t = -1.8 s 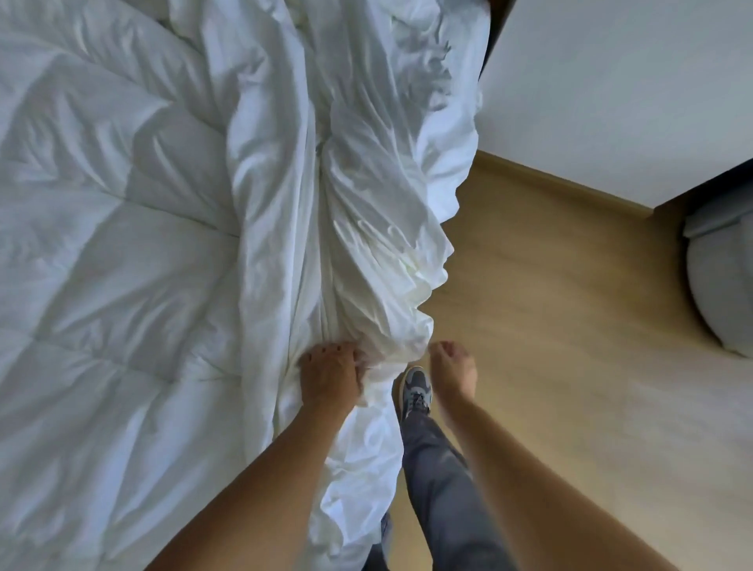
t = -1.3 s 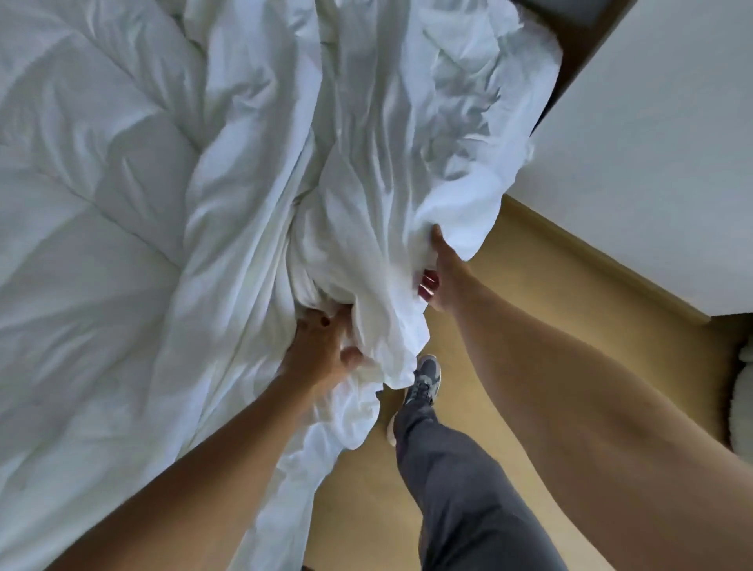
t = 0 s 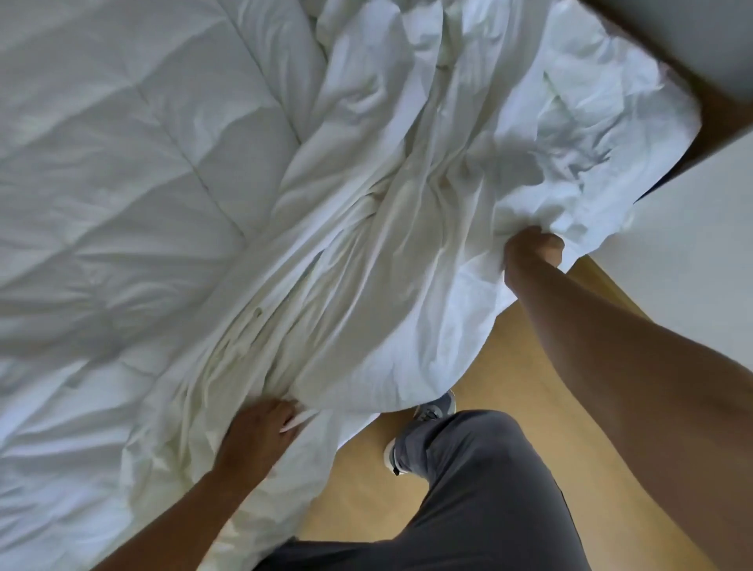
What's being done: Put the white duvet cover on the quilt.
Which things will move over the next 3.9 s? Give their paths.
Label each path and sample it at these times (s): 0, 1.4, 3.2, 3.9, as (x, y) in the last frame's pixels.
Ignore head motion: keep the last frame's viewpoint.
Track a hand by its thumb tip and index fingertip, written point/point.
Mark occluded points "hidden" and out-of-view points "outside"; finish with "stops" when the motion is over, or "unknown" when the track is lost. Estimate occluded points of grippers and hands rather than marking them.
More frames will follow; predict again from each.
white duvet cover: (412, 235) (394, 233) (275, 385) (193, 494)
left hand: (308, 409)/(288, 422) (335, 429)/(320, 407) outside/(142, 565) outside
right hand: (498, 246)/(556, 231) (463, 308)/(463, 322) outside outside

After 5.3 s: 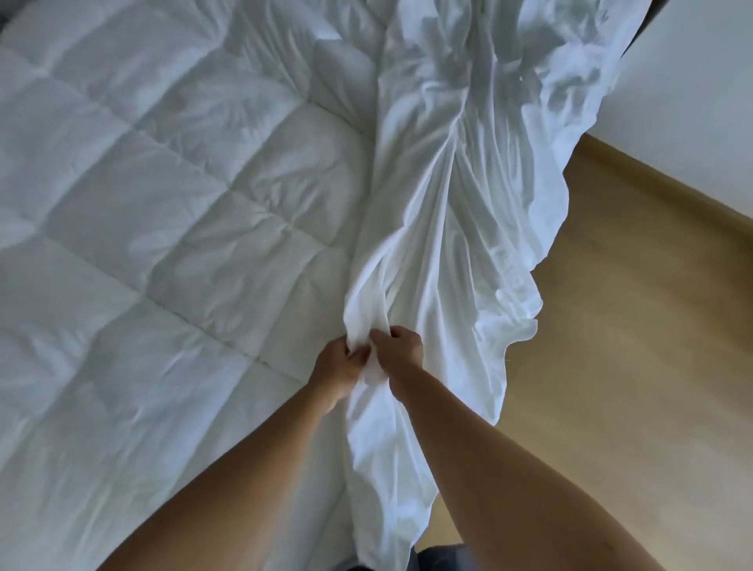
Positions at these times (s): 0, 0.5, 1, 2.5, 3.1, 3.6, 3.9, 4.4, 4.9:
white duvet cover: (453, 224) outside stops
left hand: (369, 346)/(371, 349) (312, 323)/(316, 320) (168, 400)/(200, 343) unknown
right hand: (372, 335)/(373, 345) (445, 289)/(444, 287) (639, 101)/(627, 70) unknown

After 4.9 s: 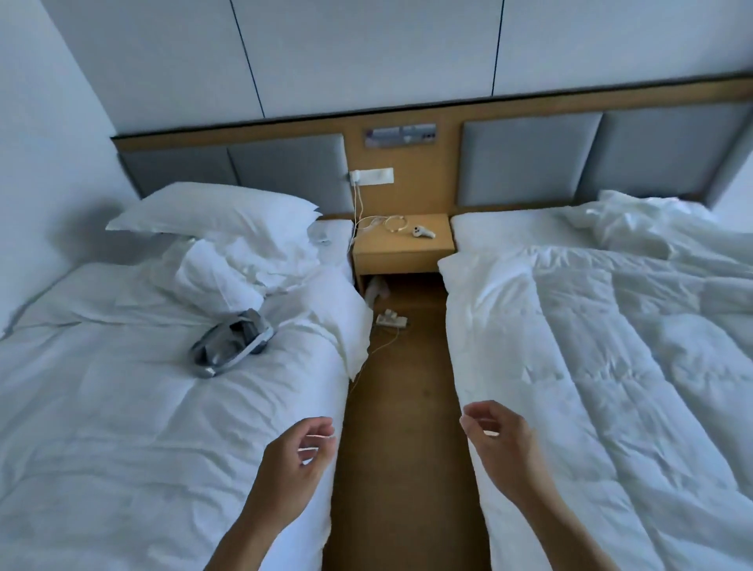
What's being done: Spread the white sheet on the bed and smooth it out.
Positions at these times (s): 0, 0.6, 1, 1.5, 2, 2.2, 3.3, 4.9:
white duvet cover: (665, 230) (665, 230) (665, 230) (665, 230) (704, 214) (694, 240) (703, 206) hidden
left hand: (333, 442)/(334, 427) (405, 235)/(407, 231) (475, 196)/(477, 197) (553, 180)/(556, 179) (655, 226)/(664, 223) (659, 252)/(664, 250) (652, 185)/(635, 194) unknown
right hand: (463, 416)/(461, 414) (478, 239)/(478, 237) (526, 212)/(527, 208) (586, 195)/(588, 190) (661, 216)/(670, 224) (663, 236)/(672, 249) (712, 213)/(705, 219) (743, 219)/outside

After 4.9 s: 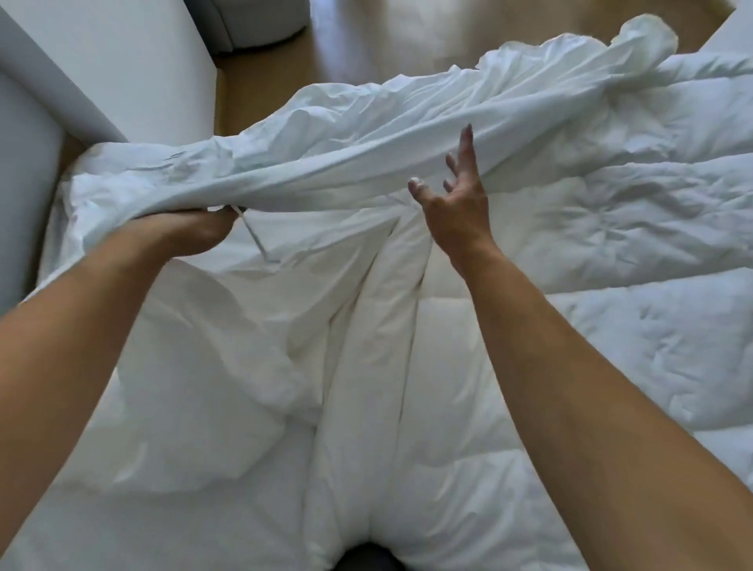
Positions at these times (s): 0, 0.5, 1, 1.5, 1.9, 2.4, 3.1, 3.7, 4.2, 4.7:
white duvet cover: hidden hidden (297, 192) (277, 214) (294, 235) (267, 294) (267, 294) (253, 326) (246, 356) (250, 336)
white quilt: (576, 318) (536, 340) (533, 346) (502, 332) (501, 345) (517, 388) (474, 441) (466, 495) (472, 525) (439, 559)
right hand: (415, 183)/(460, 133) (407, 327)/(409, 323) (364, 308)/(408, 276) (350, 286)/(338, 276) (285, 327)/(290, 307) (322, 417)/(322, 401) (334, 523)/(343, 475) (333, 467)/(323, 425) (306, 516)/(303, 480) (267, 495)/(269, 492)

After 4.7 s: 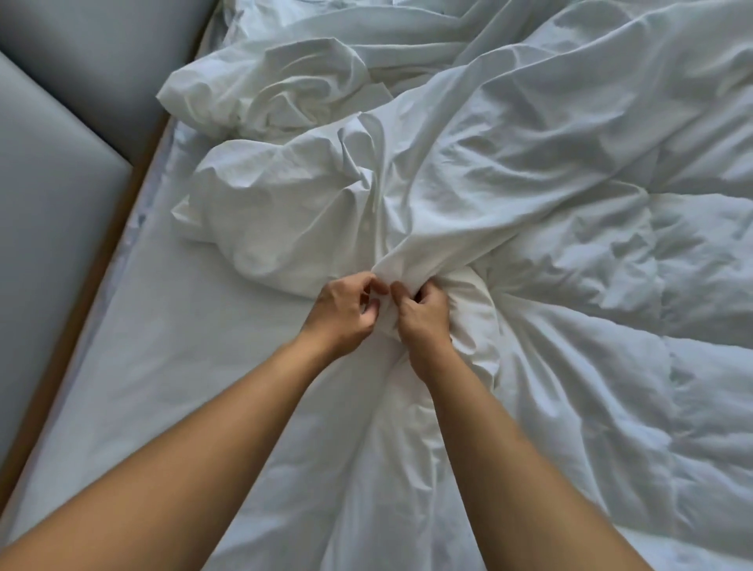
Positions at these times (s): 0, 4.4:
white duvet cover: (394, 147) (407, 176)
white quilt: (576, 377) (545, 381)
right hand: (394, 282)/(394, 282) (441, 260)/(434, 235)

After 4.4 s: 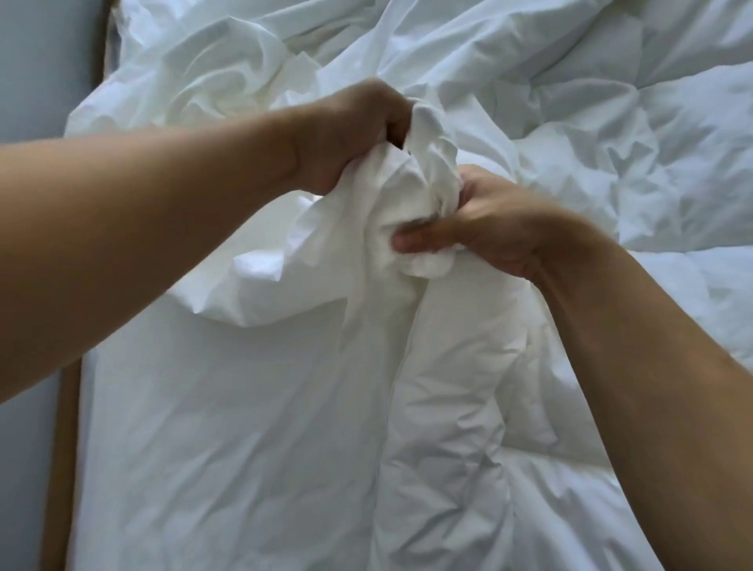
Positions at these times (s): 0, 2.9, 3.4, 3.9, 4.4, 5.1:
white duvet cover: (353, 153) hidden hidden (425, 150) (416, 139) (404, 157)

